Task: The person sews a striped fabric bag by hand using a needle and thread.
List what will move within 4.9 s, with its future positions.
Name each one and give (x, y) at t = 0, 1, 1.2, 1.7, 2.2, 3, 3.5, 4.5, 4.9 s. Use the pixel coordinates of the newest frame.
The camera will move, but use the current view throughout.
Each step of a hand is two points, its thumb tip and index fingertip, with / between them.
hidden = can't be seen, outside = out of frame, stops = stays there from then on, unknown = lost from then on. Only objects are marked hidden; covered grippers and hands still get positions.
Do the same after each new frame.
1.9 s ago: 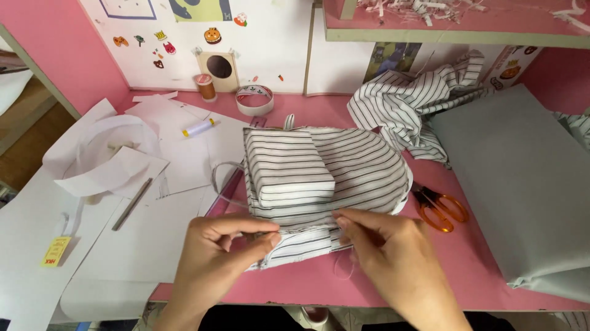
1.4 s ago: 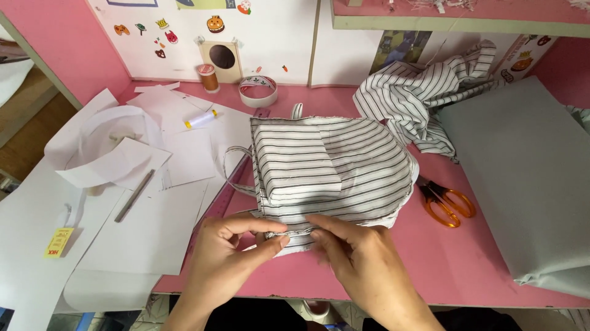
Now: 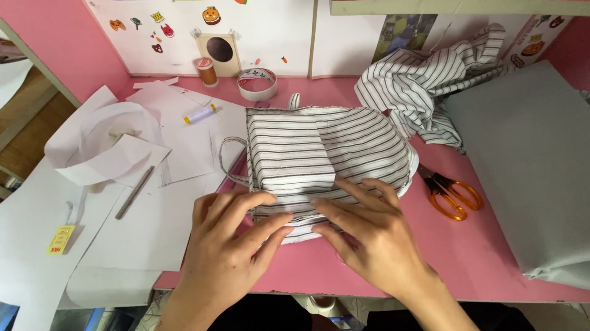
striped fabric bag: (324, 167) (330, 175) (331, 176) (327, 179) (328, 179) (333, 178) stops
sewing needle with white thread: hidden (322, 199) (322, 196) (317, 209) (321, 208) (386, 235) (354, 237) (332, 230) (335, 229)
left hand: (289, 222)/(287, 217) (265, 217)/(260, 232) (270, 215)/(259, 236) (264, 236)/(250, 249) (310, 224)/(301, 232) (306, 226)/(322, 218) (321, 222)/(325, 217) (323, 216)/(321, 229) (323, 216)/(324, 228)
right hand: (316, 227)/(318, 203) (316, 225)/(312, 208) (318, 221)/(311, 209) (320, 223)/(311, 221) (328, 224)/(314, 218) (388, 231)/(367, 234) (368, 254)/(349, 224) (336, 241)/(328, 233) (338, 239)/(329, 232)

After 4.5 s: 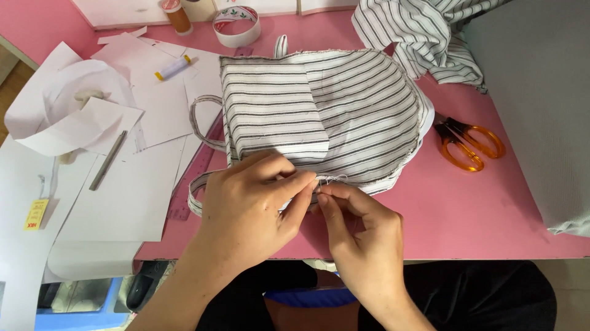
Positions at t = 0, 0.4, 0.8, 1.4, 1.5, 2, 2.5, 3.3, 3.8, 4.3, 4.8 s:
striped fabric bag: (318, 124) (319, 125) (322, 128) (323, 135) (322, 134) (321, 133) (321, 137) (302, 129) (310, 132) stops
sewing needle with white thread: (320, 188) (324, 187) (328, 207) (325, 212) (323, 211) (319, 212) (319, 216) hidden hidden hidden (290, 222)
left hand: (305, 172)/(302, 188) (305, 171)/(305, 186) (313, 193)/(305, 209) (309, 205)/(307, 213) (307, 207)/(307, 212) (305, 207)/(308, 209) (292, 223)/(304, 223) (280, 208)/(287, 215) (277, 215)/(286, 225) (277, 209)/(286, 225) (288, 196)/(291, 200)
right hand: (325, 201)/(316, 192) (327, 198)/(317, 191) (337, 216)/(327, 206) (333, 218)/(328, 211) (332, 217)/(327, 211) (327, 216)/(325, 210) (329, 218)/(325, 216) (315, 205)/(314, 205) (308, 210)/(311, 205) (321, 202)/(315, 208) (393, 188)/(388, 191)

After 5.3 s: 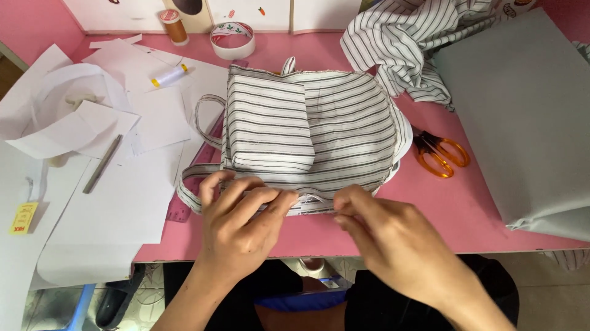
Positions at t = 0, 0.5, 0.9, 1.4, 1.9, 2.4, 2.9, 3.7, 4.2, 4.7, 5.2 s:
sewing needle with white thread: (306, 211) (301, 206) (305, 251) outside outside (294, 312) (315, 251) (304, 202) (304, 202) (299, 205) (299, 213)
right hand: (341, 220)/(342, 216) (321, 223)/(320, 212) (317, 260)/(310, 255) (278, 322)/(274, 325) outside (289, 314)/(286, 321) (322, 264)/(312, 258) (318, 210)/(311, 200) (318, 209)/(309, 202) (314, 214)/(304, 203) (304, 227)/(294, 209)

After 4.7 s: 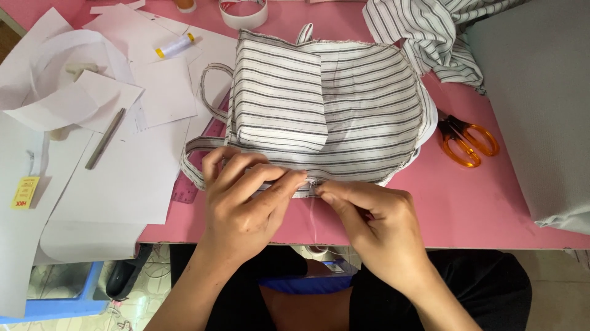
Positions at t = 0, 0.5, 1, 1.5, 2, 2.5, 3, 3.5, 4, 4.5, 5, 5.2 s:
sewing needle with white thread: (315, 187) (313, 195) (320, 217) (321, 233) (319, 251) (409, 176) (317, 179) (315, 179) (313, 185) (333, 224) (337, 288) (317, 297)
left hand: (297, 170)/(303, 176) (298, 170)/(301, 176) (298, 169)/(297, 176) (300, 168)/(299, 175) (295, 168)/(297, 170) (300, 167)/(298, 174) (295, 165)/(298, 174) (293, 166)/(297, 173) (294, 166)/(299, 175) (291, 164)/(292, 171) stops
right hand: (328, 198)/(317, 186) (316, 211)/(305, 191) (328, 218)/(326, 233) (324, 235)/(320, 243) (327, 256)/(319, 251) (413, 177)/(422, 169) (337, 183)/(325, 174) (330, 183)/(322, 174) (323, 191)/(316, 181) (346, 227)/(335, 226) (345, 281)/(341, 281) (319, 295)/(322, 302)

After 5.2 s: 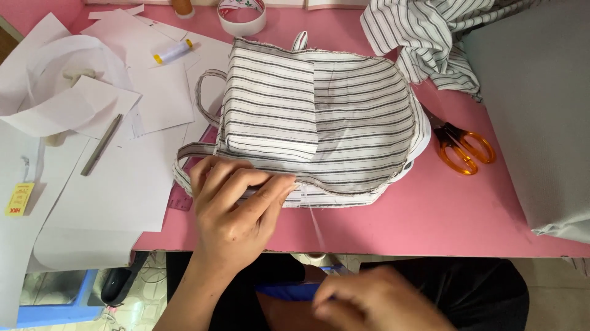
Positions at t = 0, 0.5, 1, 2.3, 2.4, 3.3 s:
sewing needle with white thread: (315, 305) (297, 321) (307, 218) (302, 198) (303, 198) (309, 262)
left hand: (291, 176)/(290, 178) (291, 175)/(291, 179) (283, 180)/(289, 182) (281, 184)/(283, 185) (283, 184)/(284, 185) (285, 174)/(287, 174)
right hand: (317, 304)/(320, 310) (291, 329)/outside (309, 232)/(306, 202) (311, 205)/(292, 205) (309, 210)/(297, 210) (308, 272)/(295, 277)

